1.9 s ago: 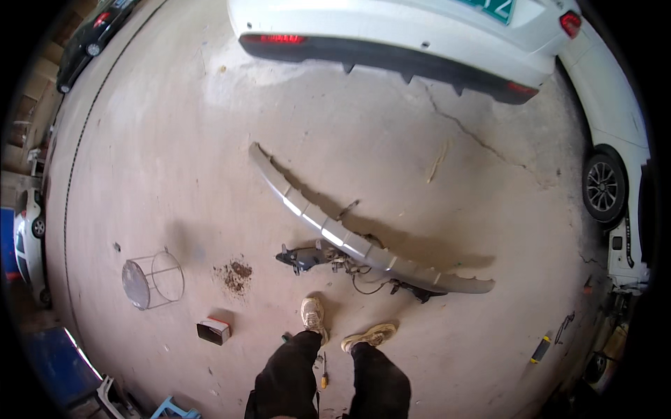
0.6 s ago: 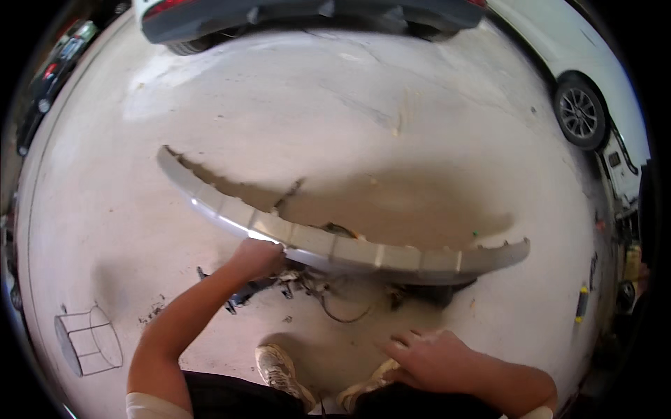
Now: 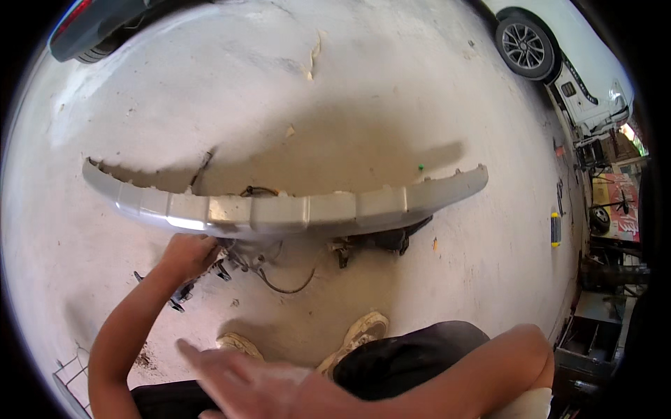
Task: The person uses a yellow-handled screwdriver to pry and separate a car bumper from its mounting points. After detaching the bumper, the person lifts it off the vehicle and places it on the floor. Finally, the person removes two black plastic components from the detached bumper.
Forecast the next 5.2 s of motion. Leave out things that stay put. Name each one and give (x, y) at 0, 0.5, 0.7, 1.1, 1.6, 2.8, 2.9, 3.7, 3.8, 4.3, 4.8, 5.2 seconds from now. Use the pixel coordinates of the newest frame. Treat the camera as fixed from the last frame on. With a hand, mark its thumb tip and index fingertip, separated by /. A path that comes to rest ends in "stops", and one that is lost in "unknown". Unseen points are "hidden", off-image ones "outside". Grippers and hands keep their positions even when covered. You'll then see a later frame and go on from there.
small green plastic clip: (420, 168) (420, 168) (420, 168) (420, 168) (420, 168) hidden hidden (358, 229) (359, 242) (346, 258) (333, 272) (328, 280)
left hand: (215, 251)/(214, 246) (215, 248)/(207, 244) (212, 249)/(203, 243) (215, 250)/(212, 245) (222, 257)/(213, 252) (160, 354)/(160, 357) (160, 355)/(160, 358) (153, 307)/(147, 301) (152, 300)/(147, 295) (184, 317)/(178, 310) (190, 327)/(183, 318) (190, 324)/(181, 320)
right hand: (217, 418)/(195, 349) outside/(195, 341) outside/(195, 346) outside/(220, 380) outside/(279, 394) (427, 173)/(432, 170) (426, 174)/(430, 171) (371, 237)/(365, 219) (369, 251)/(362, 232) (352, 274)/(342, 252) (334, 288)/(334, 270) (324, 294)/(327, 273)

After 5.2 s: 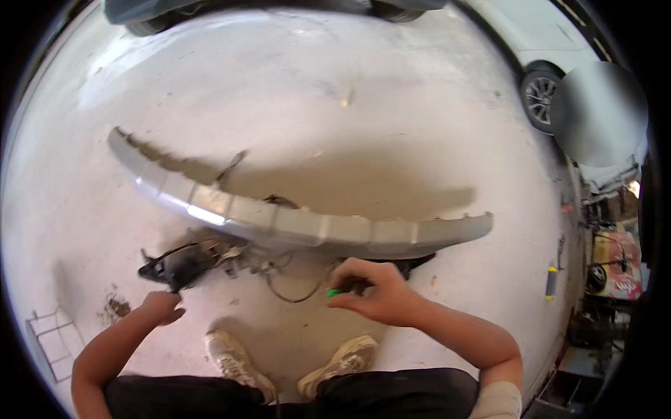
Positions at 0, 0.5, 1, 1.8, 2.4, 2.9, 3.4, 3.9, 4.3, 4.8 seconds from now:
silver bumper trim: (291, 227) (291, 227) (291, 227) (266, 221) (285, 176) (301, 183) (289, 184) stops
black and red lamp housing: (187, 263) (189, 265) (188, 264) (192, 262) (206, 283) (234, 299) (234, 299) (220, 288) (214, 284) (209, 282)
black and red lamp housing: (406, 266) (406, 266) (406, 266) (406, 266) (406, 266) (406, 266) (383, 258) (383, 265) (366, 304) (326, 304)
small green plastic clip: (333, 293) hidden hidden (286, 375) stops
left hand: (183, 313)/(175, 307) (187, 313)/(181, 306) (192, 307)/(185, 304) (194, 283)/(183, 249) (207, 306)/(198, 275) (265, 277)/(270, 262) (236, 255)/(235, 249) (206, 289)/(195, 280) (189, 323)/(183, 310) (228, 329)/(227, 332)
right hand: (332, 302)/(337, 284) (338, 302)/(342, 291) (329, 335)/(323, 326) (328, 253)/(316, 209) (368, 206)/(359, 162) (374, 206)/(365, 175) (387, 281)/(375, 238) (394, 284)/(393, 253) (378, 308)/(371, 292) (338, 305)/(333, 293)

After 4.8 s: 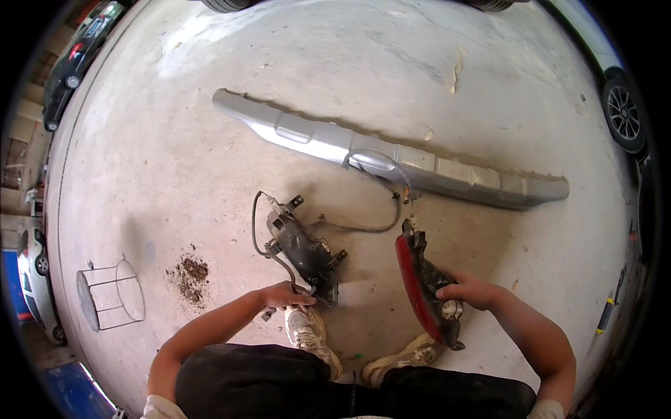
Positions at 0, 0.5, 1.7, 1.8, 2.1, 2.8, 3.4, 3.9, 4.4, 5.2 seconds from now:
black and red lamp housing: (303, 252) (302, 253) (284, 232) (287, 222) (310, 203) (320, 215) (328, 245) (275, 251) (136, 285) hidden
black and red lamp housing: (430, 290) (428, 293) (409, 287) (401, 289) (383, 297) (404, 309) (400, 300) (357, 312) (215, 292) hidden
left hand: (313, 303)/(310, 305) (318, 292)/(314, 306) (299, 276)/(308, 274) (305, 277)/(322, 264) (328, 280)/(345, 244) (331, 292)/(345, 276) (330, 309)/(347, 296) (277, 319)/(289, 309) (161, 331)/(175, 334) unknown
right hand: (437, 293)/(429, 280) (436, 298)/(429, 284) (406, 286)/(406, 281) (398, 289)/(407, 281) (375, 302)/(397, 282) (387, 309)/(398, 268) (387, 315)/(391, 278) (360, 295)/(365, 256) (434, 201)/(434, 155) unknown

